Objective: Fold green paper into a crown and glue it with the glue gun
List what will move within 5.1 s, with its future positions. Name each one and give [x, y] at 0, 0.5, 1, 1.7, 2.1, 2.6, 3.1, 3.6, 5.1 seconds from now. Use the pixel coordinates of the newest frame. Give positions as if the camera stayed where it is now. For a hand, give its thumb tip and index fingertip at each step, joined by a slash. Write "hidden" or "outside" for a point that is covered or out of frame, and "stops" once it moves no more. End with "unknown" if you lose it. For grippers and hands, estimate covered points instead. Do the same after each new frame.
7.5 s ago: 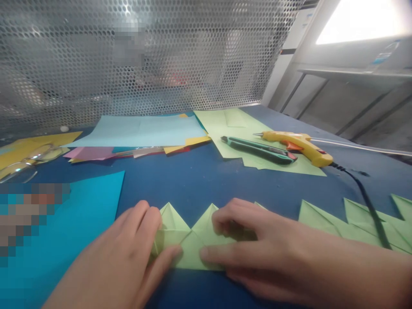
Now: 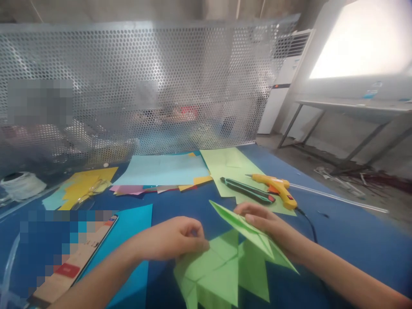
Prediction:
green folded paper crown: [233, 257] [223, 255] [223, 258] [229, 253] [228, 257] [229, 254] [228, 245] [212, 205] [213, 219]
left hand: [215, 249]/[201, 251] [200, 259]/[186, 251] [192, 259]/[195, 260] [195, 241]/[194, 244] [201, 239]/[202, 238] [209, 228]/[210, 239] [221, 223]/[206, 233] [204, 200]/[203, 211] [239, 242]/[232, 246]
right hand: [240, 217]/[232, 217] [230, 218]/[224, 217] [228, 223]/[225, 225] [230, 222]/[226, 226] [232, 231]/[227, 235] [232, 228]/[225, 231] [239, 218]/[229, 215] [237, 221]/[226, 214] [236, 235]/[242, 239]

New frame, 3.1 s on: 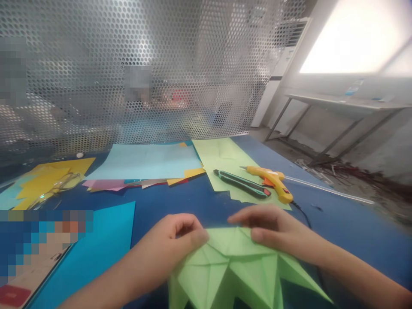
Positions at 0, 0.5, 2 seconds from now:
green folded paper crown: [230, 266] [209, 210] [209, 227]
left hand: [223, 238]/[199, 248] [198, 204]/[196, 216] [246, 262]/[235, 264]
right hand: [245, 227]/[227, 218] [248, 238]/[226, 221] [241, 252]/[251, 259]

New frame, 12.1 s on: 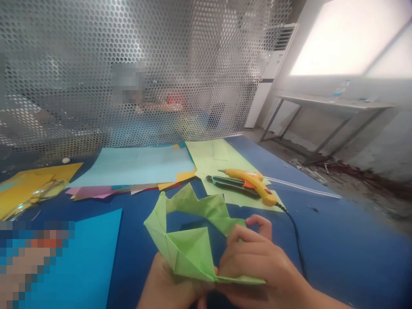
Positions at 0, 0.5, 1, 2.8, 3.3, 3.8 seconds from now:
green folded paper crown: [193, 236] [194, 230] [201, 229] [212, 207] [206, 218] [204, 216]
right hand: [213, 274]/[220, 285] [216, 260]/[214, 264] [230, 253]/[222, 262] [239, 232]/[224, 232] [243, 224]/[217, 241] [244, 218]/[232, 240]

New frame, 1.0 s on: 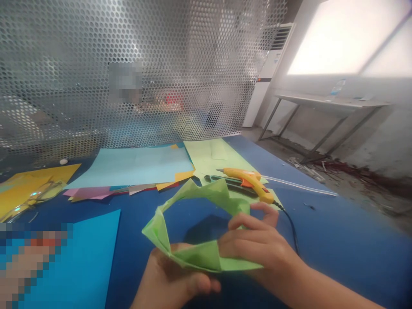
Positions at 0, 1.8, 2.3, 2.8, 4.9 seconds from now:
green folded paper crown: [198, 228] [208, 206] [203, 217] [201, 215] [216, 267]
left hand: [220, 272]/[211, 260] [176, 215]/[177, 216] [178, 216]/[175, 212] [167, 217]/[169, 227] [163, 239]/[186, 267]
right hand: [226, 251]/[219, 261] [235, 230]/[221, 231] [238, 222]/[213, 240] [239, 216]/[228, 238] [227, 221]/[240, 261]

